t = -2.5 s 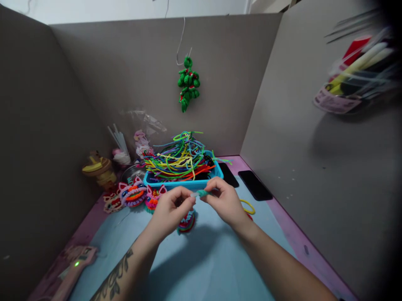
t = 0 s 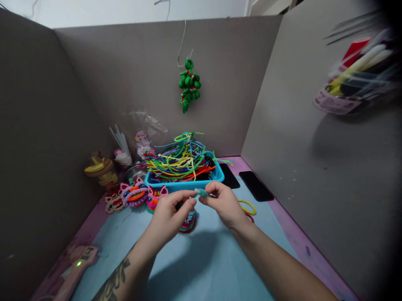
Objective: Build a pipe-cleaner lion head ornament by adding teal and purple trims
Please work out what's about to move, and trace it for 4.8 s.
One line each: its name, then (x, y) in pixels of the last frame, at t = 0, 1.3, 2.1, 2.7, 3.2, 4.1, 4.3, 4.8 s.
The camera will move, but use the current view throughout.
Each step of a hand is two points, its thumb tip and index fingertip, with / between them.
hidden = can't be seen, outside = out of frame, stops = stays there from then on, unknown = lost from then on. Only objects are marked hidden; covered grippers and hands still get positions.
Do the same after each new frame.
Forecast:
teal pipe cleaner: (203, 193) (201, 203) (204, 189) (203, 193) (184, 187) (196, 200) stops
thin translucent white rod: (212, 196) (209, 207) (215, 191) (212, 194) (192, 188) (194, 199) (197, 197) (191, 196)
left hand: (195, 201)/(198, 197) (194, 205)/(198, 201) (193, 202)/(198, 199) (198, 204)/(201, 205) (174, 184)/(173, 181) (194, 201)/(194, 198) (194, 194)/(193, 199) (197, 199)/(196, 196)
right hand: (199, 198)/(208, 195) (204, 201)/(204, 214) (207, 190)/(208, 190) (208, 193)/(212, 195) (209, 191)/(208, 192) (203, 205)/(200, 208) (202, 200)/(203, 205) (201, 200)/(197, 199)

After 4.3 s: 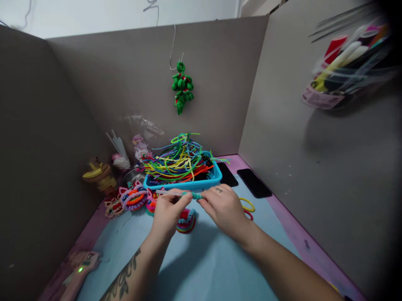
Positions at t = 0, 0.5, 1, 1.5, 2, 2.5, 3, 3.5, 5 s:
teal pipe cleaner: (196, 196) (193, 197) (195, 198) (195, 198) (198, 188) (200, 192) (201, 197) (193, 202) (195, 197)
thin translucent white rod: (194, 196) (188, 196) (192, 198) (195, 198) (199, 187) (201, 192) (201, 197) (195, 203) (197, 198)
right hand: (199, 200)/(201, 204) (198, 200)/(194, 199) (199, 201)/(194, 200) (196, 203)/(196, 207) (202, 191)/(204, 194) (199, 196)/(207, 195) (207, 197)/(209, 202) (195, 201)/(196, 213) (198, 201)/(196, 197)

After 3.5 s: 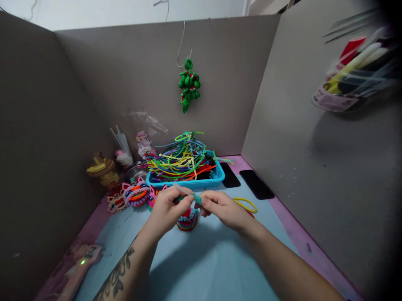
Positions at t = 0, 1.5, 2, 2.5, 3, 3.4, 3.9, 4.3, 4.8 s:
teal pipe cleaner: (198, 200) (200, 195) (199, 197) (199, 199) (205, 188) (206, 192) (204, 199) (201, 204) (204, 193)
thin translucent white rod: (200, 201) (202, 196) (202, 198) (202, 201) (210, 191) (209, 194) (207, 200) (204, 206) (208, 198)
left hand: (193, 197)/(193, 202) (189, 191)/(188, 197) (192, 194)/(192, 199) (192, 196)/(194, 200) (193, 195)/(198, 192) (196, 196)/(200, 198) (193, 193)/(193, 201) (192, 196)/(196, 199) (192, 194)/(197, 195)
right hand: (201, 199)/(201, 211) (202, 199)/(201, 195) (204, 198)/(204, 201) (201, 200)/(199, 209) (206, 192)/(207, 194) (204, 194)/(209, 194) (202, 201)/(206, 199) (202, 198)/(200, 216) (203, 197)/(207, 198)

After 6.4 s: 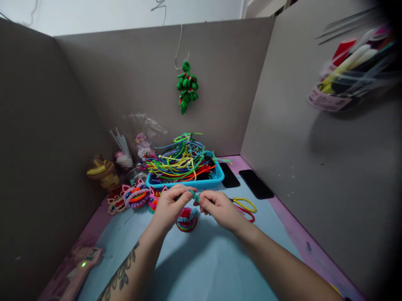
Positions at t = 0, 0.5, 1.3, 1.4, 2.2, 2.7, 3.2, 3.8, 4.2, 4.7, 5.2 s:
teal pipe cleaner: (197, 199) (200, 198) (203, 199) (201, 197) (202, 196) (204, 193) (202, 199) (203, 204) (202, 199) (202, 192) (202, 198)
thin translucent white rod: (202, 202) (203, 202) (209, 207) (208, 206) (206, 203) (207, 194) (204, 202) (208, 210) (209, 208) (208, 196) (207, 201)
left hand: (192, 193)/(194, 201) (199, 198)/(201, 207) (191, 199)/(200, 193) (191, 197)/(199, 191) (191, 194)/(193, 194) (194, 194)/(195, 195) (191, 191)/(193, 195) (194, 194)/(194, 196) (197, 197)/(197, 204) (193, 193)/(198, 196) (194, 192)/(195, 196)
right hand: (196, 198)/(199, 210) (199, 197)/(204, 212) (200, 192)/(201, 203) (200, 192)/(201, 203) (200, 191)/(201, 201) (201, 195)/(206, 196) (194, 203)/(200, 196) (198, 195)/(198, 210) (199, 194)/(201, 205) (199, 194)/(202, 198) (205, 197)/(204, 202)

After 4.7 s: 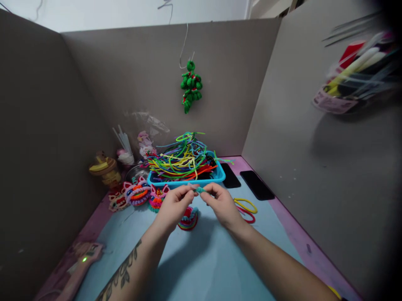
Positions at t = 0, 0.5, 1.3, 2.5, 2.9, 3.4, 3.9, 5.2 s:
teal pipe cleaner: (203, 191) (203, 197) (202, 194) (196, 189) (189, 185) (192, 184) (191, 185) (181, 183)
thin translucent white rod: (209, 195) (207, 200) (207, 200) (197, 191) (194, 187) (195, 185) (194, 186) (186, 186)
left hand: (194, 191)/(199, 195) (195, 191)/(196, 195) (195, 193)/(196, 187) (182, 183)/(181, 185) (177, 179)/(175, 182) (179, 180)/(177, 180) (179, 181)/(177, 182) (187, 185)/(184, 181)
right hand: (200, 193)/(203, 197) (206, 196)/(205, 201) (200, 197)/(199, 202) (199, 201)/(200, 179) (205, 193)/(203, 190) (206, 192)/(206, 193) (206, 191)/(205, 194) (199, 196)/(196, 196)

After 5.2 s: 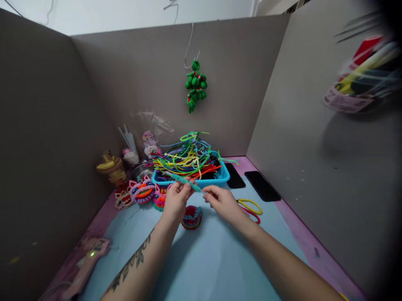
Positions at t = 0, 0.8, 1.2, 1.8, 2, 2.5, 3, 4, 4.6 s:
teal pipe cleaner: (186, 182) (181, 181) (178, 179) (181, 180) (179, 179) (166, 173) (148, 167) (198, 188) (201, 189)
thin translucent white rod: (190, 185) (191, 187) (192, 188) (193, 189) (194, 189) (188, 188) (209, 177) hidden hidden
left hand: (192, 184)/(189, 180) (196, 187)/(193, 184) (191, 184)/(187, 180) (197, 187)/(191, 183) (194, 185)/(188, 181) (180, 178)/(173, 173) (156, 179)/(154, 176) (190, 190)/(194, 186) (194, 191)/(194, 188)
right hand: (204, 195)/(201, 195) (203, 197)/(203, 202) (203, 197)/(203, 202) (202, 196)/(203, 202) (202, 197)/(202, 202) (200, 198)/(199, 204) (221, 183)/(223, 188) (197, 190)/(196, 185) (197, 190)/(196, 187)

